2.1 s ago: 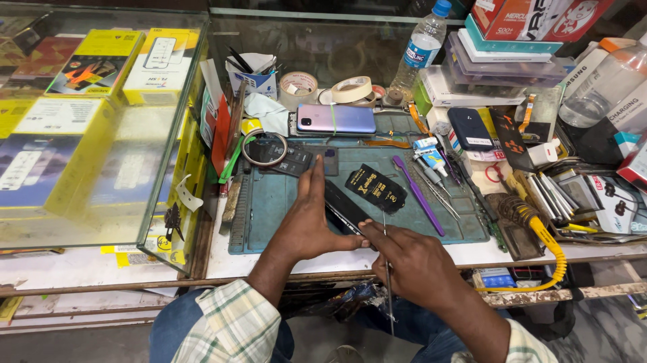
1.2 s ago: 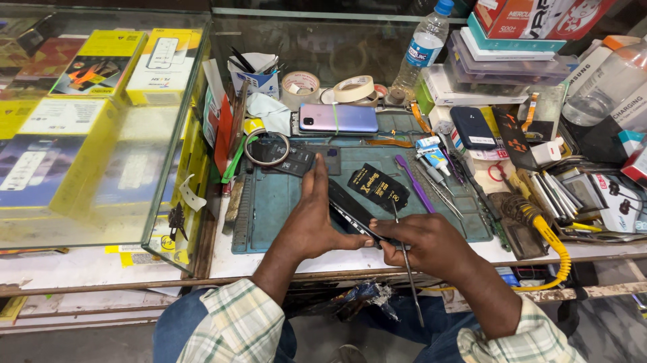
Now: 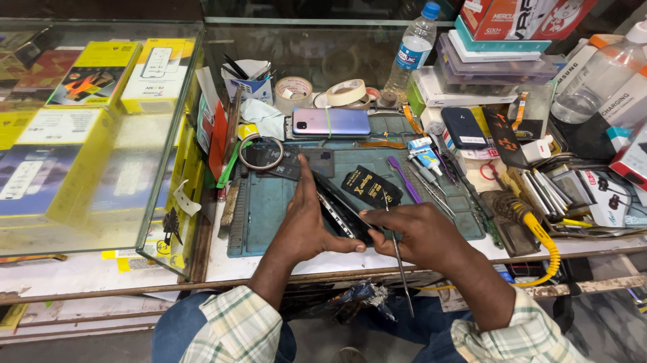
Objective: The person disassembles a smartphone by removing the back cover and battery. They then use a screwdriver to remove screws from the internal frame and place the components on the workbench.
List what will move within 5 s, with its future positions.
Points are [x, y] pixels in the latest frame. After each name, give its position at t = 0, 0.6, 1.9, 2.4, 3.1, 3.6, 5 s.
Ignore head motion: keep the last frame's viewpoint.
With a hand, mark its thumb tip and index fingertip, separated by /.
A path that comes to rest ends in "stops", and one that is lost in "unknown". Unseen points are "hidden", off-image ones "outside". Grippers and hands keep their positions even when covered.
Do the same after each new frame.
black phone back cover: [344, 206] [370, 189] [396, 179] [396, 180] [399, 180] [401, 180] [424, 167]
thin metal pry tool: [399, 260] [433, 248] [462, 243] [463, 242] [465, 243] [467, 242] [353, 201]
flat black phone battery: [282, 164] [282, 164] [282, 164] [282, 164] [282, 164] [282, 164] [295, 164]
left hand: [362, 250]/[294, 158] [355, 265]/[298, 178] [327, 233]/[270, 168] [279, 213]/[266, 171] [261, 211]/[258, 172] [314, 235]/[312, 178] [289, 182]/[297, 148]
right hand: [373, 236]/[365, 215] [409, 210]/[406, 195] [440, 198]/[436, 188] [442, 198]/[437, 188] [444, 197]/[440, 188] [445, 197]/[442, 188] [331, 182]/[330, 175]

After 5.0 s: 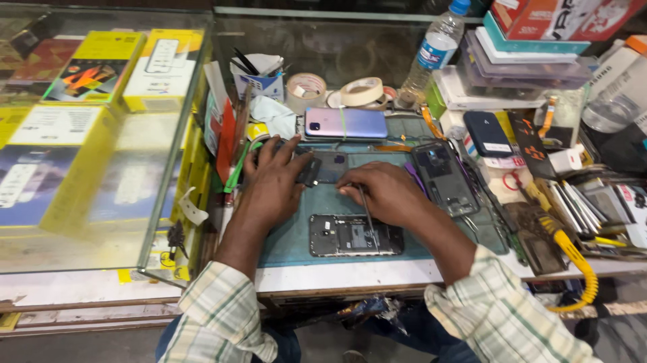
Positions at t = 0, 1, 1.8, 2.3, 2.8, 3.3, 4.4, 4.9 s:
thin metal pry tool: [368, 216] [341, 187] [373, 162] [367, 166] [373, 161] [372, 167] [360, 138] [361, 136]
flat black phone battery: [306, 170] [299, 145] [294, 147] [295, 147] [295, 148] [293, 148] [298, 157] [302, 158]
left hand: [300, 191]/[309, 155] [298, 168]/[292, 109] [298, 167]/[285, 109] [298, 167]/[284, 111] [298, 167]/[284, 111] [297, 166]/[283, 110] [298, 172]/[289, 116] [300, 173]/[292, 117]
right hand: [345, 194]/[344, 186] [330, 188]/[332, 182] [340, 176]/[340, 175] [336, 180]/[338, 177] [336, 174]/[339, 172] [334, 174]/[330, 168] [335, 156]/[335, 155] [335, 158]/[334, 157]

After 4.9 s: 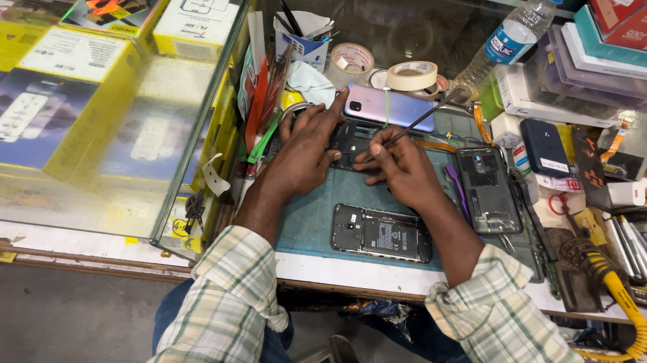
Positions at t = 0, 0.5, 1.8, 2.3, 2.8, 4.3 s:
black phone back cover: [488, 190] [488, 190] [488, 190] [488, 190] [488, 190] [415, 182]
thin metal pry tool: [412, 126] [407, 131] [403, 177] hidden hidden hidden
black packet with gold lettering: hidden hidden [421, 197] [567, 160] [618, 170] [629, 178]
flat black phone battery: [343, 141] [344, 143] [357, 149] [359, 150] hidden [345, 144]
left hand: [335, 156]/[340, 91] [335, 159]/[342, 93] [355, 174]/[367, 138] [357, 173]/[367, 137] [362, 179]/[373, 140] [342, 160]/[342, 146]
right hand: [377, 146]/[375, 144] [379, 143]/[378, 142] [421, 184]/[413, 173] [605, 133]/[607, 116] [636, 193]/[634, 174] [438, 218]/[456, 166]

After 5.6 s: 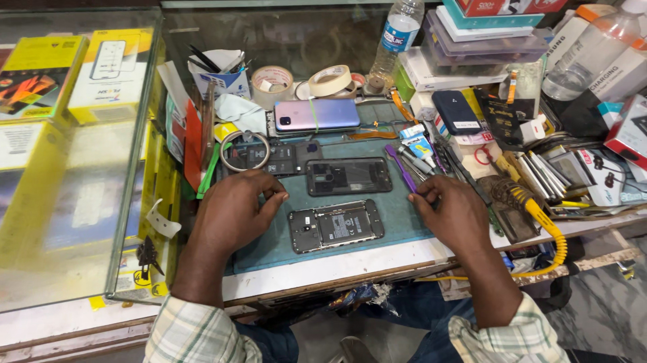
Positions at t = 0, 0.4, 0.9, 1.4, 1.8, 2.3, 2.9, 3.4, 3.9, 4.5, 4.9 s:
purple plastic brush tool: [402, 170] [440, 173] [442, 146] [449, 162] [455, 174] stops
small grey precision screwdriver: hidden hidden hidden hidden [420, 162] [420, 196] [423, 205] [421, 215] [416, 217] [403, 221] [407, 214]
left hand: [283, 199]/[279, 196] [292, 204]/[289, 200] [296, 210]/[294, 206] [302, 221]/[295, 209] [305, 230]/[295, 213] [300, 249]/[293, 211] [307, 261]/[307, 208] [316, 260]/[312, 207] [316, 261]/[312, 208] [312, 261]/[308, 208] [310, 262]/[308, 208]
right hand: [413, 199]/[424, 193] [437, 191]/[444, 178] [432, 167]/[436, 162] [405, 163]/[411, 157] [421, 164]/[427, 154] [406, 204]/[443, 162] [407, 211]/[437, 178] [406, 222]/[431, 190] [398, 226]/[421, 194] [393, 235]/[400, 197] [402, 224]/[412, 184]

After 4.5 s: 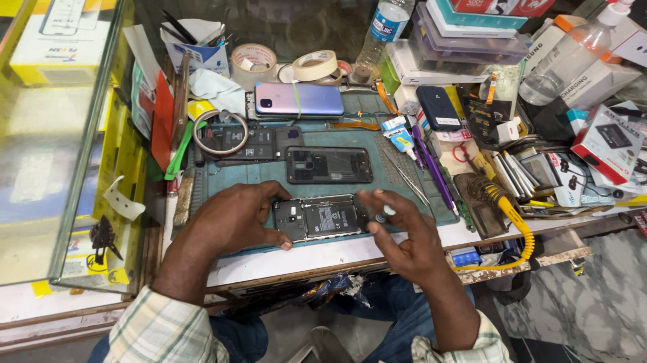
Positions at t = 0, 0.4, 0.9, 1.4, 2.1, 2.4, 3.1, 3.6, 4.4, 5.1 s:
small grey precision screwdriver: [382, 215] [387, 208] [390, 208] [392, 207] [392, 205] [390, 209] [371, 138] [388, 154] [385, 192] [388, 195]
right hand: [372, 228]/[381, 190] [381, 217]/[393, 178] [398, 214]/[398, 178] [396, 219]/[399, 177] [398, 216]/[397, 176] [383, 220]/[400, 173] [363, 142]/[370, 133] [377, 163]/[382, 151] [372, 204]/[395, 164] [379, 202]/[392, 170]

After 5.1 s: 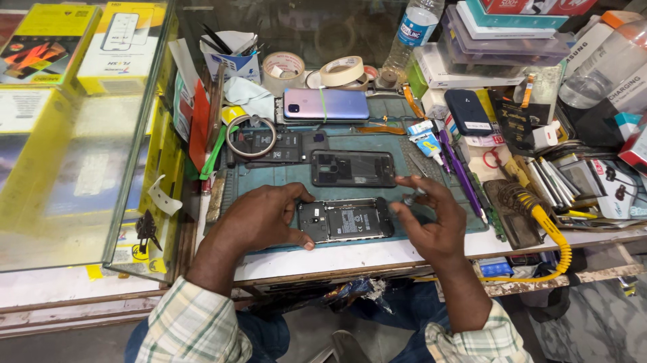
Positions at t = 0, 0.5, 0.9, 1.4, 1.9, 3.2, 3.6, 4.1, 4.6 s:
small grey precision screwdriver: [410, 200] [408, 197] [401, 200] [402, 197] [403, 194] [435, 164] [407, 149] [411, 165] [404, 177]
right hand: [401, 207]/[414, 175] [411, 205]/[411, 172] [411, 204]/[411, 165] [408, 205]/[407, 167] [411, 209]/[408, 170] [421, 169]/[433, 159] [400, 146]/[411, 139] [401, 171]/[413, 155] [391, 186]/[412, 151]

